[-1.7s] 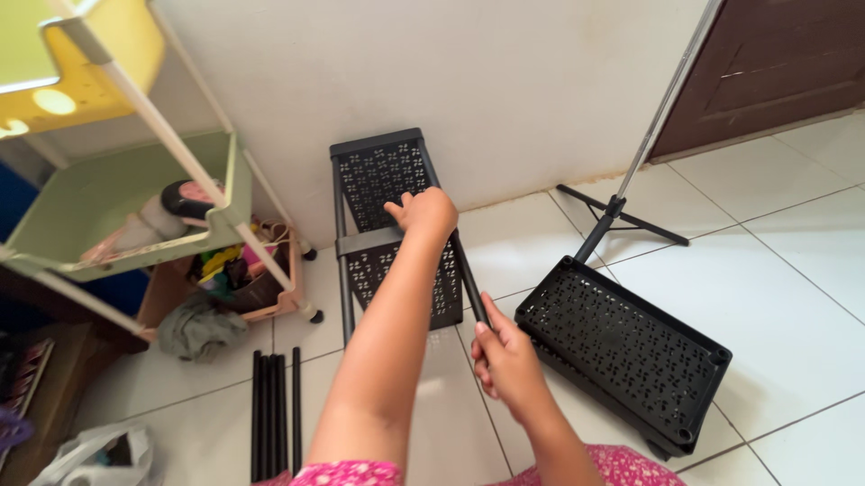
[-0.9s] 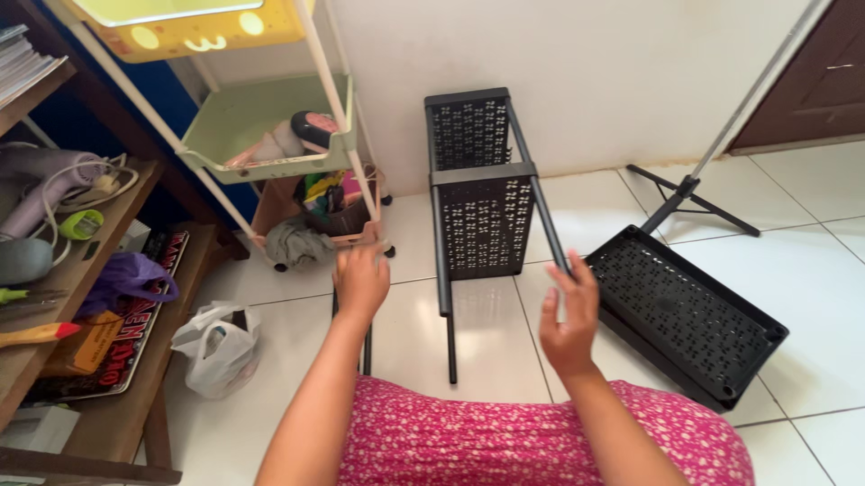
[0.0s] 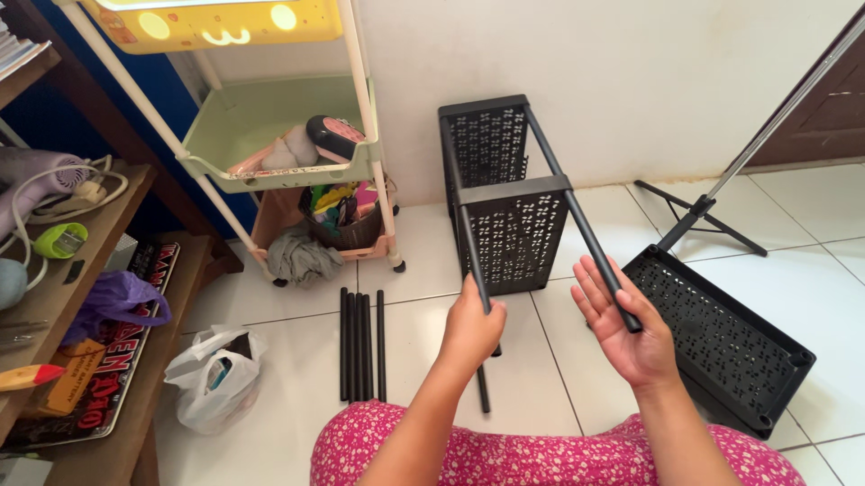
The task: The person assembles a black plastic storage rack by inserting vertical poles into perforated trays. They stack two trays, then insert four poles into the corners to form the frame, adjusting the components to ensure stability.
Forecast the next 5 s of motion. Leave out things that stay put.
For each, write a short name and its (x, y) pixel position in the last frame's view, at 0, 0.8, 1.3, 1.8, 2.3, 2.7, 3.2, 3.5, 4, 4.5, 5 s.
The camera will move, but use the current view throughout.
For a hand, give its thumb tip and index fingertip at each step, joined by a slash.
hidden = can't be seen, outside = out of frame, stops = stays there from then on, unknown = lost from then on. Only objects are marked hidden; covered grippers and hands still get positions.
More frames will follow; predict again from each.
partly assembled black plastic rack: (508, 223) (495, 232) (489, 242) (490, 243) stops
black rack pole: (381, 346) (381, 346) (381, 346) (381, 346) (385, 337) (380, 285) (514, 280) (582, 303) (607, 313) (602, 307) (594, 303)
left hand: (499, 301)/(481, 271) (437, 333)/(427, 319) (435, 351)/(430, 349) (387, 347)/(366, 338) (388, 350)/(372, 351) (390, 307)/(387, 311) (519, 287)/(516, 286) (588, 314)/(570, 305) (496, 257)/(500, 225) (477, 270)/(494, 237) (477, 267)/(493, 237)
right hand: (624, 292)/(600, 254) (565, 313)/(576, 287) (542, 373)/(561, 348) (543, 374)/(557, 353) (544, 375)/(556, 354) (543, 366)/(556, 347) (571, 322)/(555, 304) (577, 337)/(584, 303) (606, 331)/(611, 309) (603, 330)/(607, 306) (595, 323)/(598, 300)

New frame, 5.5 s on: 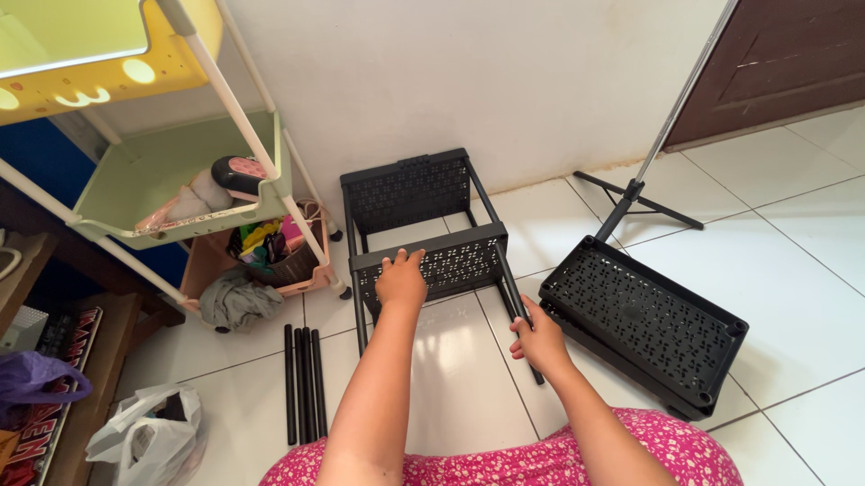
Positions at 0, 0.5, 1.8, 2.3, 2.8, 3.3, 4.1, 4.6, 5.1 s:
black rack pole: (518, 301) (518, 302) (520, 291) (521, 289) (522, 289) (520, 282) (520, 280) (521, 275) (525, 275)
left hand: (408, 279)/(420, 250) (406, 281)/(420, 249) (405, 280)/(419, 249) (406, 278)/(418, 248) (405, 280)/(419, 247) (469, 240)/(466, 218) (492, 223)/(490, 218) stops
right hand: (518, 320)/(522, 296) (518, 319)/(523, 296) (521, 309)/(525, 285) (522, 307)/(526, 285) (524, 306)/(527, 282) (522, 301)/(525, 279) (526, 298)/(528, 279) (532, 293)/(530, 279) (532, 308)/(536, 289)

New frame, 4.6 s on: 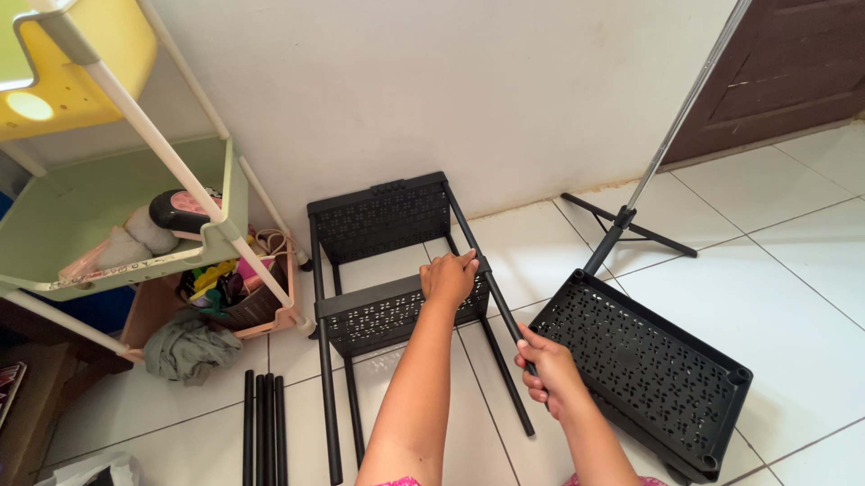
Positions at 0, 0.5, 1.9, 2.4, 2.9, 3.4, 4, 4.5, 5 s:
left hand: (476, 262)/(474, 255) (475, 259)/(469, 250) (481, 260)/(468, 259) (480, 260)/(467, 260) (480, 261)/(466, 262) (481, 261)/(469, 260) (475, 268)/(465, 250) (366, 389)/(331, 360) (336, 425)/(309, 399)

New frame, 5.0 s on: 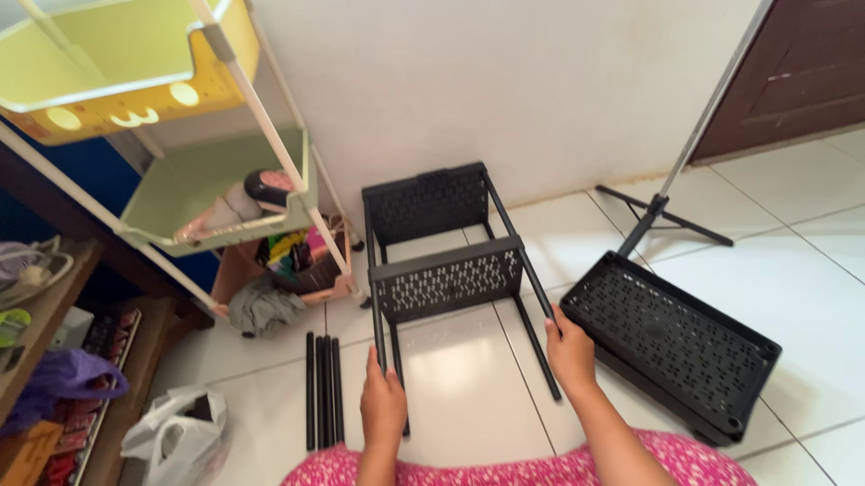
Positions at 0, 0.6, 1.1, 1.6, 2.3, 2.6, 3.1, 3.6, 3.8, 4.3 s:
left hand: (391, 370)/(368, 349) (391, 360)/(389, 347) (393, 359)/(388, 348) (394, 358)/(389, 349) (394, 358)/(387, 349) (394, 358)/(388, 349) (393, 358)/(373, 345) stops

